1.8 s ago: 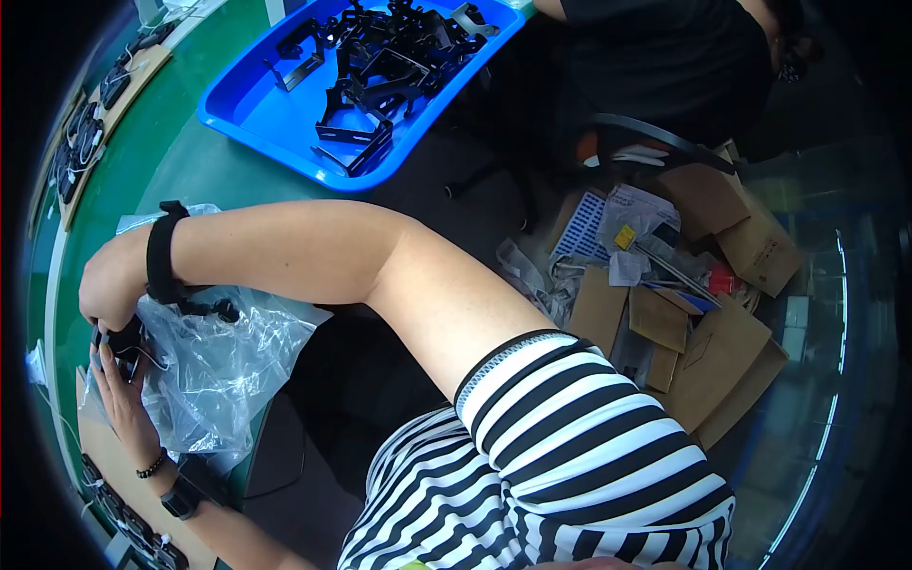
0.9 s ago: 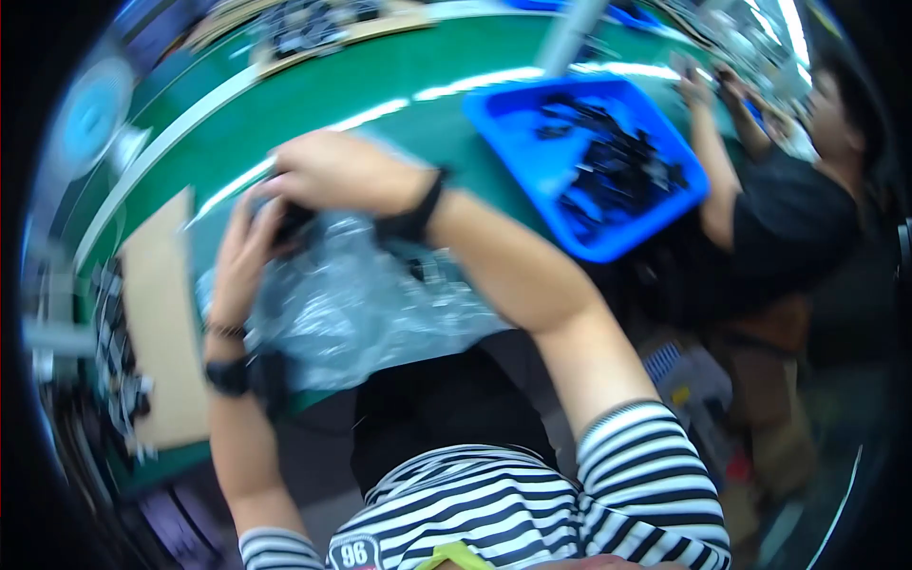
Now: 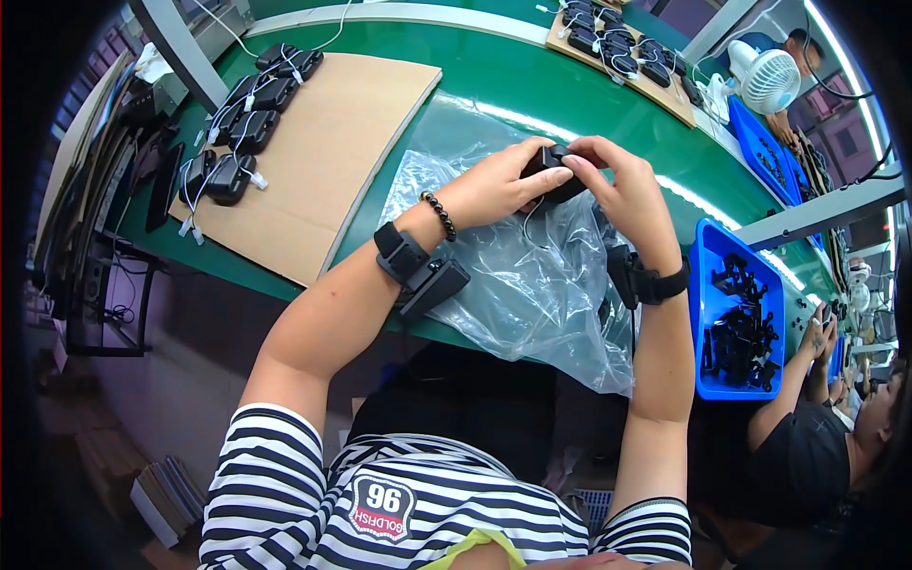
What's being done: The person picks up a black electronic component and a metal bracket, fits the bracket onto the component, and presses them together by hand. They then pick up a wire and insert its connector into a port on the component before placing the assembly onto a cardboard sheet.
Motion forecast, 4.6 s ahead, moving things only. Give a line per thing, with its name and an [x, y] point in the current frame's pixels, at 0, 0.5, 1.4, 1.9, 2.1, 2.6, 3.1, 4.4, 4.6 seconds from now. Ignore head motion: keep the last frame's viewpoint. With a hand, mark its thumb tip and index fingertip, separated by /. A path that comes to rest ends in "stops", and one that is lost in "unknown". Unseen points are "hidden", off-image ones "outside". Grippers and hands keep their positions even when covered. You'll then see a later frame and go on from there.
black electronic component with white wire: [553, 172] [557, 173] [558, 176] [552, 175] [563, 177] [559, 192] [548, 179] [585, 142] [607, 122]
left hand: [566, 174]/[558, 155] [565, 176]/[558, 158] [571, 180]/[560, 157] [563, 181]/[556, 161] [565, 178]/[558, 157] [548, 172]/[552, 154] [528, 160]/[533, 142] [560, 142]/[556, 118] [554, 150]/[543, 131]
right hand: [577, 164]/[573, 145] [587, 175]/[580, 153] [582, 172]/[581, 158] [576, 172]/[577, 161] [579, 166]/[582, 155] [557, 168]/[561, 161] [551, 161]/[552, 150] [593, 156]/[595, 125] [614, 119]/[613, 113]

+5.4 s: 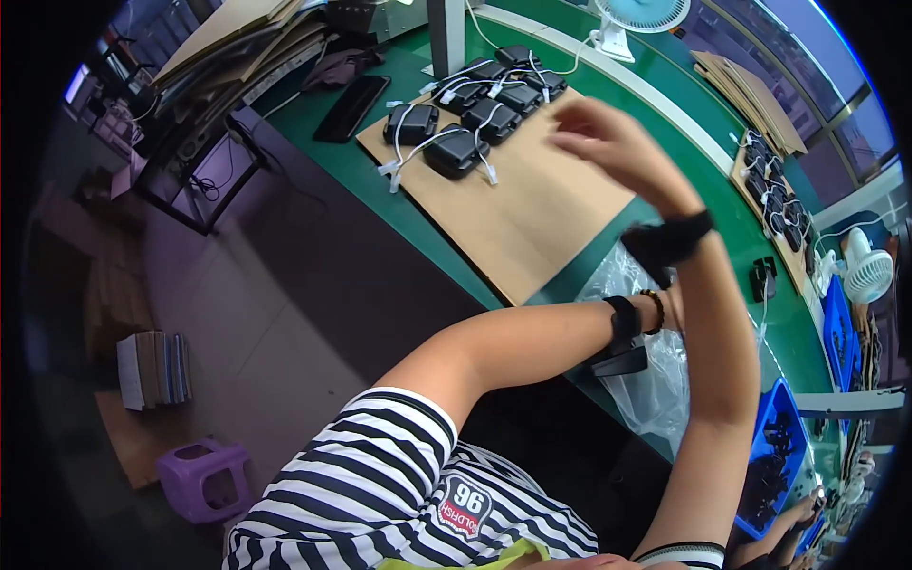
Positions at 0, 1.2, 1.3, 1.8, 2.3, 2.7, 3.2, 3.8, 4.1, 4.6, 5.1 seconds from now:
black electronic component with white wire: [455, 150] [755, 279] [752, 291] [713, 284] [718, 313] [712, 318] [708, 319] [706, 328] [712, 329] [712, 310] [711, 311]
black metal bracket: hidden hidden hidden hidden hidden hidden hidden [752, 349] [739, 340] [725, 325] [728, 333]
left hand: [715, 322]/[710, 304] [724, 338]/[744, 312] [733, 310]/[747, 310] [716, 260]/[725, 274] [724, 293]/[726, 294] [724, 305]/[721, 302] [722, 310]/[717, 309] [724, 322]/[718, 319] [731, 325]/[724, 320] [736, 290]/[727, 295] [736, 305]/[723, 297]
right hand: [551, 139]/[550, 120] [738, 298]/[781, 267] [733, 306]/[778, 279] [761, 350]/[776, 349] [771, 414]/[770, 418] [794, 447]/[796, 436] [802, 442]/[814, 426] [722, 386]/[726, 367] [707, 382]/[710, 358] [734, 374]/[739, 359] [708, 400]/[716, 391]

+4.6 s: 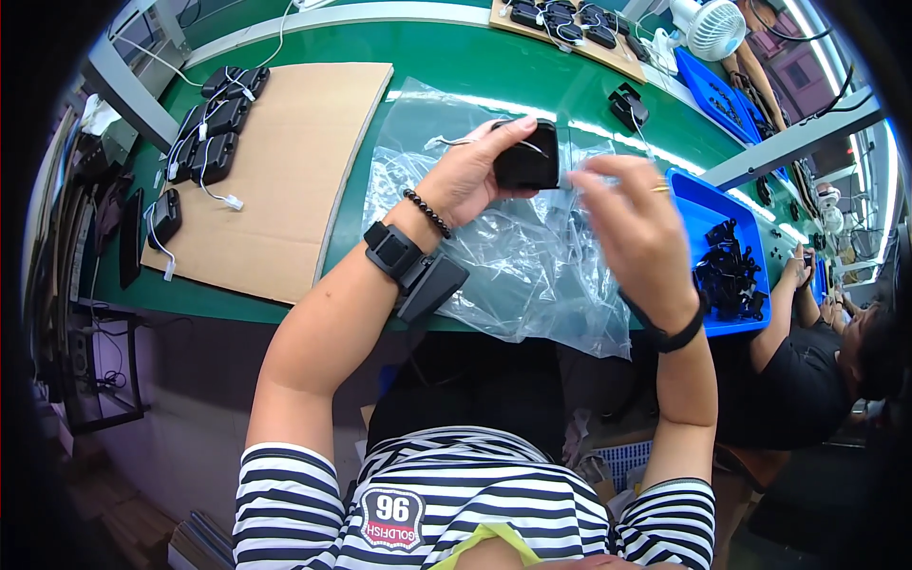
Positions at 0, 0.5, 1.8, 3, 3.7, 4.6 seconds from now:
left hand: [530, 117]/[535, 129] [543, 132]/[533, 133] [547, 169]/[529, 128] [550, 171]/[520, 137] [548, 172]/[520, 131] [546, 167]/[515, 131]
right hand: [589, 205]/[582, 185] [600, 241]/[602, 227] [546, 149]/[545, 132] [537, 137]/[554, 134] [534, 147]/[549, 135] [525, 143]/[539, 122]

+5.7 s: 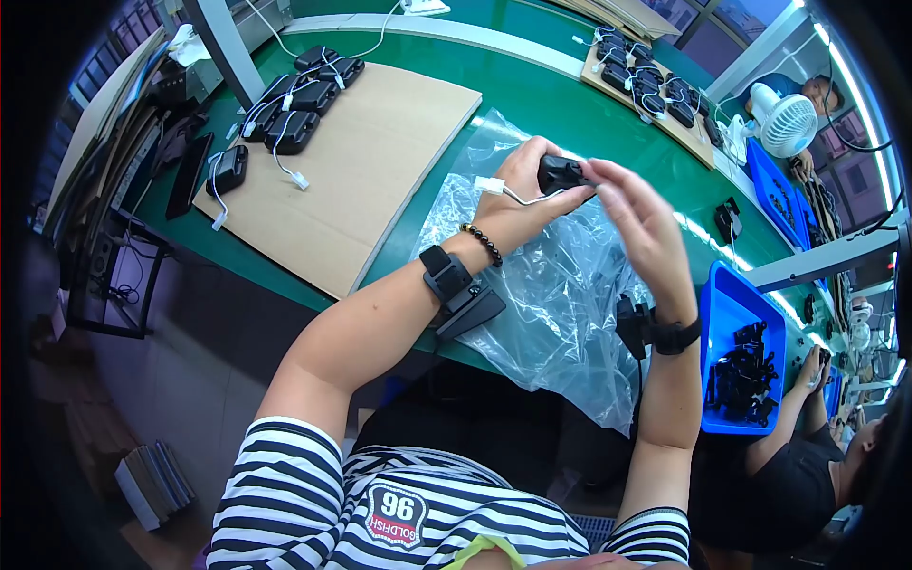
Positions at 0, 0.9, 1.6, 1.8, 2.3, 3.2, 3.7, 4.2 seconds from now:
black electronic component with white wire: [561, 175] [568, 199] [566, 206] [571, 211] [569, 214] [580, 219] stops
black metal bracket: hidden hidden [575, 240] [585, 247] [583, 253] [592, 257] [589, 255] hidden
left hand: [590, 192]/[558, 160] [597, 224]/[572, 189] [588, 230]/[577, 196] [590, 236]/[581, 201] [589, 242]/[584, 205] [600, 249]/[586, 206] stops
right hand: [620, 183]/[607, 158] [590, 200]/[594, 182] [587, 205]/[598, 189] [592, 217]/[595, 199] [582, 209]/[592, 193] [589, 217]/[593, 197] [590, 215]/[593, 194] [597, 217]/[601, 197]

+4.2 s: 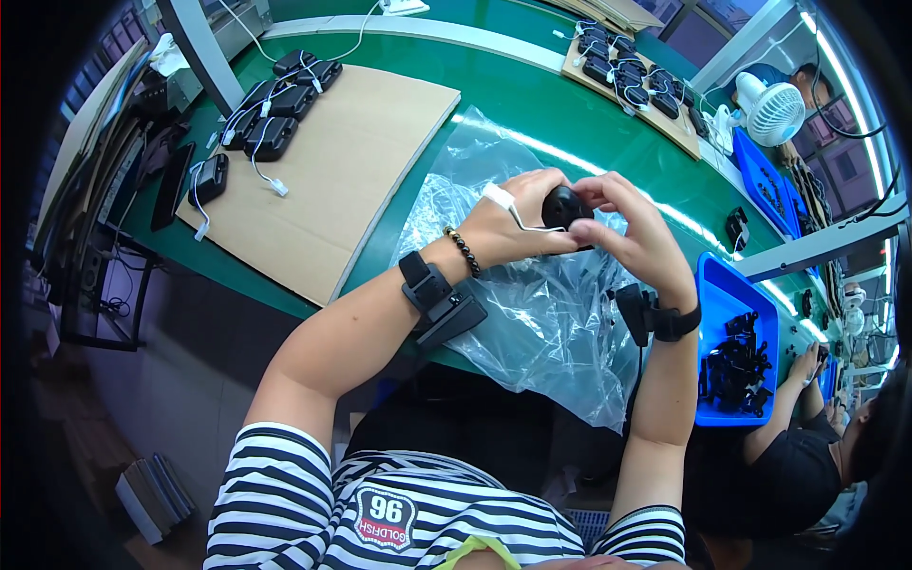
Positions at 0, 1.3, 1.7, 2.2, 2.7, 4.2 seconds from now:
black electronic component with white wire: [564, 209] [562, 213] [557, 210] [606, 169] [586, 181] [559, 189]
black metal bracket: hidden [566, 255] [565, 251] [587, 207] [555, 211] hidden
left hand: [585, 246]/[570, 199] [583, 246]/[564, 202] [575, 241]/[566, 192] [585, 189]/[588, 170] [567, 169]/[583, 166] [571, 205]/[570, 178]
right hand: [577, 212]/[581, 191] [574, 219]/[577, 196] [564, 216]/[569, 186] [621, 190]/[621, 170] [640, 221]/[645, 203] [589, 203]/[584, 186]

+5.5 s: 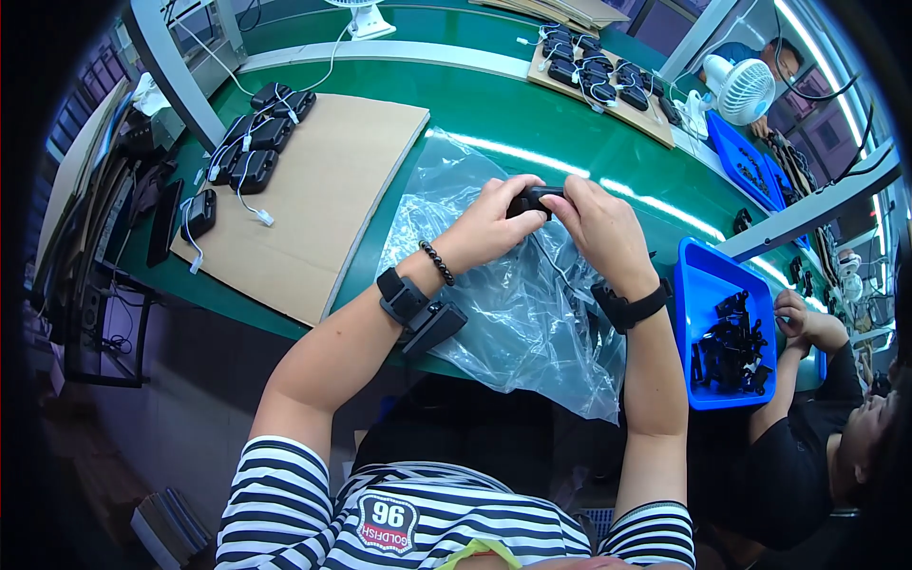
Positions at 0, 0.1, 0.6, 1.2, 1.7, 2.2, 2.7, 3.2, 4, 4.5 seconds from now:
right hand: [548, 201]/[573, 202] [546, 201]/[573, 204] [553, 204]/[574, 198] [554, 202]/[578, 204] [559, 207]/[578, 202] [561, 200]/[574, 195] [561, 197]/[569, 183] [559, 199]/[563, 186] [547, 200]/[543, 180] [547, 204]/[543, 181]

